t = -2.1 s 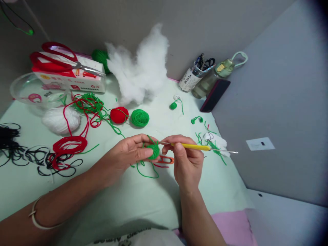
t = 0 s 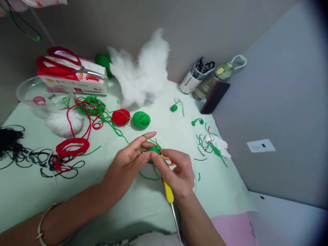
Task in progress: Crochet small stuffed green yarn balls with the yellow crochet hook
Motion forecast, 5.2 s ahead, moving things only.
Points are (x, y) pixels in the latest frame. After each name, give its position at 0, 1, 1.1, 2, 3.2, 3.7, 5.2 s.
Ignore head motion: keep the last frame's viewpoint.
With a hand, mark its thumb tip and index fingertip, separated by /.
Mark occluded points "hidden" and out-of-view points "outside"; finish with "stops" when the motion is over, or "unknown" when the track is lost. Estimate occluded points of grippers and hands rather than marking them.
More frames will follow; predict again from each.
yellow crochet hook: (168, 190) (187, 142) (187, 141) (189, 144) (193, 173) (192, 145) (186, 152)
small green crocheted ball: (154, 152) (148, 156) (147, 156) (152, 156) (155, 155) (150, 154) (150, 158)
left hand: (155, 148)/(155, 133) (151, 146)/(162, 138) (148, 145)/(162, 139) (155, 162)/(160, 137) (157, 151)/(159, 133) (154, 155)/(158, 132) (149, 150)/(158, 136)
right hand: (156, 161)/(148, 158) (178, 140)/(172, 144) (179, 139)/(173, 144) (176, 146)/(167, 149) (169, 158)/(165, 154) (178, 145)/(171, 147) (171, 150)/(164, 148)

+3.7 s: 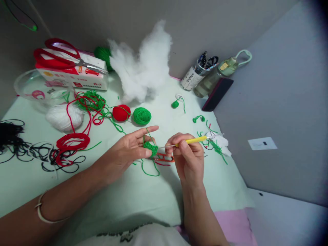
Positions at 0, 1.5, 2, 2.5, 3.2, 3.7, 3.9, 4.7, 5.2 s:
yellow crochet hook: (194, 141) (188, 147) (190, 148) (189, 139) (191, 154) (170, 176) (182, 170) (183, 139) (187, 140)
left hand: (155, 150)/(159, 128) (150, 146)/(159, 132) (158, 153)/(159, 126) (159, 156)/(158, 128) (158, 152)/(156, 127) (159, 146)/(154, 124) (157, 143)/(161, 132) (150, 148)/(158, 125) (147, 145)/(161, 135)
right hand: (180, 141)/(172, 143) (172, 146)/(166, 143) (171, 145)/(164, 144) (178, 139)/(169, 143) (168, 151)/(160, 150) (157, 153)/(151, 147) (162, 152)/(158, 146) (175, 137)/(167, 141) (177, 139)/(170, 143)

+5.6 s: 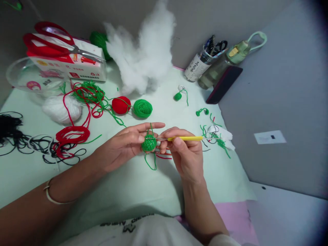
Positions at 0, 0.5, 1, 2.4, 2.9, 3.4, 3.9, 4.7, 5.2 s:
yellow crochet hook: (188, 139) (193, 137) (189, 133) (168, 174) (197, 146) (191, 133) (191, 141) (178, 133) (172, 129)
small green crocheted ball: (149, 143) (152, 145) (153, 142) (154, 140) (148, 139) (149, 145) (155, 143) (154, 148) (152, 145)
left hand: (148, 137)/(165, 125) (152, 137)/(164, 124) (156, 146)/(161, 124) (157, 138)/(155, 120) (154, 142)/(156, 115) (151, 138)/(162, 125) (159, 149)/(160, 118) (157, 152)/(155, 119) (156, 151)/(162, 124)
right hand: (175, 138)/(167, 134) (181, 136)/(171, 138) (177, 132)/(171, 134) (158, 151)/(148, 146) (176, 141)/(170, 138) (179, 130)/(168, 134) (173, 139)/(164, 138) (160, 137)/(155, 134) (165, 131)/(156, 127)

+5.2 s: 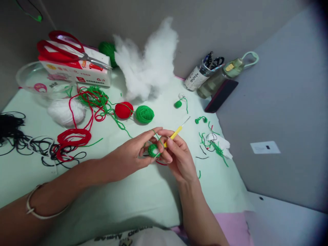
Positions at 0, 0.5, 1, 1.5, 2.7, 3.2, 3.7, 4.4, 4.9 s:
yellow crochet hook: (174, 135) (169, 134) (162, 144) (172, 141) (186, 147) (206, 156) (195, 152) (203, 163) (203, 161)
small green crocheted ball: (154, 150) (151, 148) (142, 152) (151, 151) (172, 162) (191, 173) (175, 159) (163, 150) (164, 154)
left hand: (157, 156)/(163, 130) (158, 151)/(164, 141) (156, 153)/(151, 159) (157, 148)/(161, 134) unknown
right hand: (167, 138)/(159, 133) (159, 137)/(153, 141) (152, 146)/(146, 154) (162, 138)/(150, 146) (172, 153)/(162, 155) (192, 159)/(181, 162) (180, 147)/(171, 146) (177, 151)/(174, 144) (175, 150)/(174, 146)

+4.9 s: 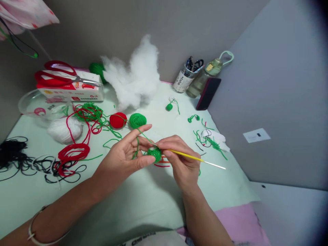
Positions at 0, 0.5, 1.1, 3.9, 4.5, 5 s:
yellow crochet hook: (187, 156) (185, 150) (188, 140) (179, 148) (181, 163) (160, 188)
small green crocheted ball: (155, 155) (155, 156) (151, 154) (143, 151) (145, 146) (145, 144)
left hand: (156, 154)/(151, 126) (155, 156)/(153, 128) (149, 158)/(154, 132) (139, 159)/(132, 133) (149, 145)/(143, 126) (148, 145)/(140, 125)
right hand: (164, 150)/(159, 146) (167, 147)/(163, 146) (177, 141)/(167, 146) (162, 147)/(152, 147) (159, 152)/(151, 149) (151, 162)/(138, 159)

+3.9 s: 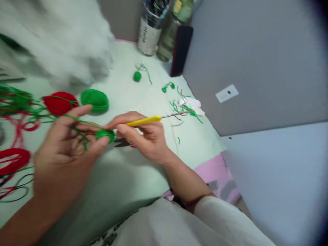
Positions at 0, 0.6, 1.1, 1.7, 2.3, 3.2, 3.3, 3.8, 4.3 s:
yellow crochet hook: (142, 122) (142, 140) (120, 177) (132, 150) (144, 139) (142, 155) (144, 142) (145, 121) (145, 115)
small green crocheted ball: (105, 136) (97, 130) (93, 128) (96, 128) (103, 133) (104, 135) (102, 136) (87, 137) (97, 142)
left hand: (101, 147)/(78, 117) (98, 127)/(88, 103) (96, 128)/(79, 102) (98, 133)/(83, 103) (104, 129)/(95, 104) (100, 134)/(106, 108) (97, 132)/(103, 105) (95, 137)/(94, 105) (100, 139)/(105, 135)
right hand: (116, 126)/(105, 129) (115, 133)/(93, 133) (111, 148)/(75, 152) (110, 133)/(95, 135) (115, 134)/(91, 131) (116, 138)/(87, 136) (117, 134)/(94, 132) (126, 124)/(111, 125) (123, 123)/(111, 128)

